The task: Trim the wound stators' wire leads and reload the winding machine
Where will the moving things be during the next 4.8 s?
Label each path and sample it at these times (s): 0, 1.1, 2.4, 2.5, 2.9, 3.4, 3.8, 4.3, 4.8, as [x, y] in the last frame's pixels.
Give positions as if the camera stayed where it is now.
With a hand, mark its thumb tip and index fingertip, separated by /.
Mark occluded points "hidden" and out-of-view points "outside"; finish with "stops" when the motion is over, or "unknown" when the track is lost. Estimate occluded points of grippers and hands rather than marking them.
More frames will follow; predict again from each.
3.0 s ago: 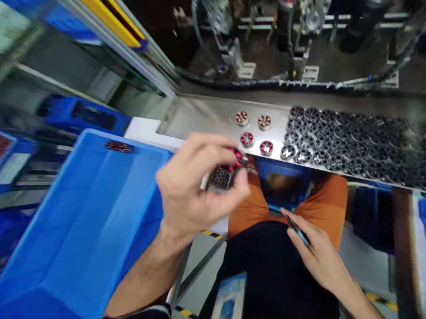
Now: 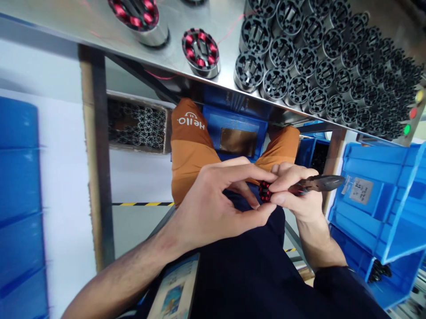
blue-handled wire cutters: [314, 184] [289, 171] hidden hidden hidden [241, 183] [235, 192] [259, 190] [245, 184]
red-wound stator: [266, 191] [240, 156] hidden hidden hidden hidden hidden hidden hidden
copper-wound stator: outside outside outside outside outside outside outside hidden [179, 152]
left hand: [272, 204]/[283, 184] [245, 166]/[238, 162] unknown
right hand: [267, 203]/[265, 188] [269, 186]/[267, 177] unknown

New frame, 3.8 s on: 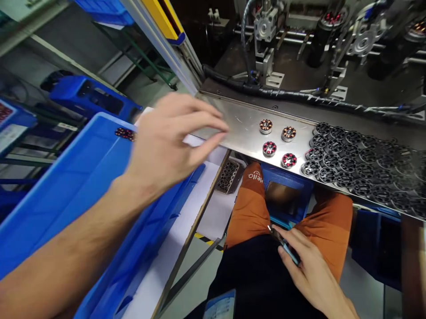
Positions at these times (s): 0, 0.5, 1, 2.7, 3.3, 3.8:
blue-handled wire cutters: [285, 245] [304, 255] [300, 237] [336, 222] [347, 237] [363, 246]
copper-wound stator: [266, 127] [257, 115] [275, 205] [308, 227] [310, 234] [311, 237]
left hand: [225, 139]/[227, 131] [259, 121]/[255, 120] [283, 211]/[282, 212] unknown
right hand: [280, 248]/[271, 226] [299, 261]/[293, 243] [292, 240]/[285, 212] [302, 237]/[312, 231] [310, 248]/[312, 220] [316, 236]/[316, 237]

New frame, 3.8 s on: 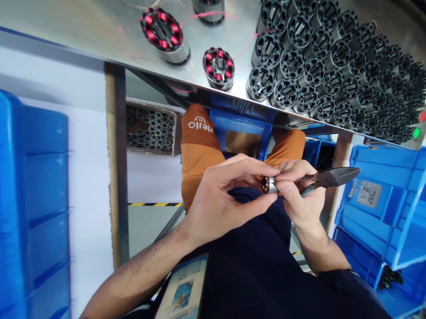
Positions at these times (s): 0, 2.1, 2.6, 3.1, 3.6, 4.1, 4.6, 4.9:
blue-handled wire cutters: [325, 180] [268, 180] [255, 185] [245, 189] [250, 199] [275, 192] [275, 183] [272, 180]
copper-wound stator: [269, 184] [113, 192] outside hidden outside stops
red-wound stator: [164, 35] [164, 35] [164, 35] [164, 35] [172, 37] [231, 134] [246, 170] [243, 172]
left hand: [277, 198]/[281, 176] [118, 204]/[96, 218] unknown
right hand: [274, 182]/[275, 182] [259, 182]/[255, 172] unknown

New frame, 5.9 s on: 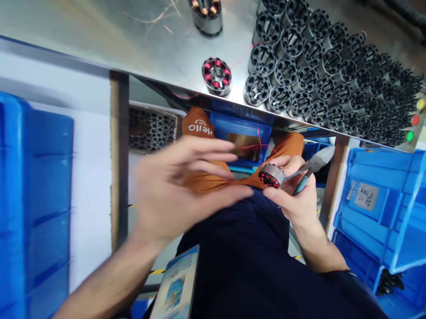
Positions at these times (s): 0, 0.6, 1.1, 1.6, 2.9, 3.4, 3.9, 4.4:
blue-handled wire cutters: [310, 168] [307, 183] [327, 184] [306, 181] hidden hidden [246, 188] [251, 201]
red-wound stator: [271, 175] [266, 188] [274, 191] [257, 164] hidden outside hidden hidden
right hand: [258, 196]/[281, 181] [264, 203]/[270, 170] [277, 191]/[283, 193] [263, 192]/[272, 182] unknown

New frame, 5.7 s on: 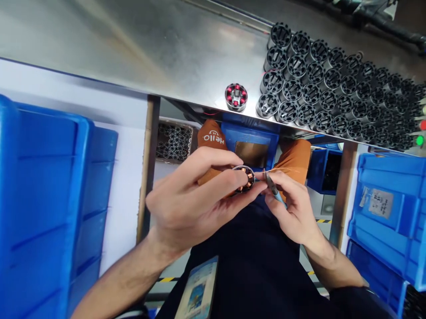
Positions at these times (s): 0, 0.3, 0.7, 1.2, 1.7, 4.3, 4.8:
blue-handled wire cutters: [274, 190] [274, 189] [275, 175] [316, 188] [315, 188] hidden [249, 195]
copper-wound stator: [244, 178] [244, 179] [259, 201] [272, 184] [275, 194] outside outside
left hand: [256, 181]/[248, 185] [255, 177]/[248, 184] [270, 207]/[270, 202] [274, 203]/[265, 170] [282, 207]/[285, 188] [18, 120]/outside unknown
right hand: [267, 195]/[254, 180] [263, 190]/[253, 180] [263, 204]/[254, 190] [260, 198]/[278, 191] [273, 199]/[274, 186] unknown

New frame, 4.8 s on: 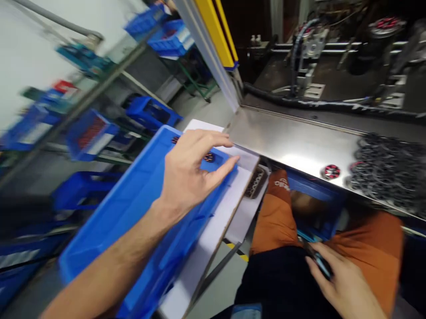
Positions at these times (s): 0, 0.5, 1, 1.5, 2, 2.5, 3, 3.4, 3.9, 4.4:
blue-handled wire cutters: [315, 258] [346, 285] [367, 273] [360, 267] [366, 276] [364, 250] [416, 268] outside outside outside
red-wound stator: [331, 172] [328, 170] [343, 243] [337, 243] [340, 248] [341, 255] [364, 256] [362, 259] [367, 265] [377, 267]
left hand: [241, 161]/[236, 149] [334, 175]/[327, 173] [353, 248]/[349, 249] [349, 250]/[345, 253] [353, 255]/[347, 258] [352, 262]/[347, 255] unknown
right hand: [310, 260]/[304, 249] [340, 282]/[330, 269] [351, 267]/[341, 252] [348, 269]/[337, 255] [354, 275]/[340, 260] [350, 264]/[333, 248] [347, 265]/[367, 266] [362, 285]/[367, 252] [372, 268]/[371, 270] [384, 280]/[380, 282]

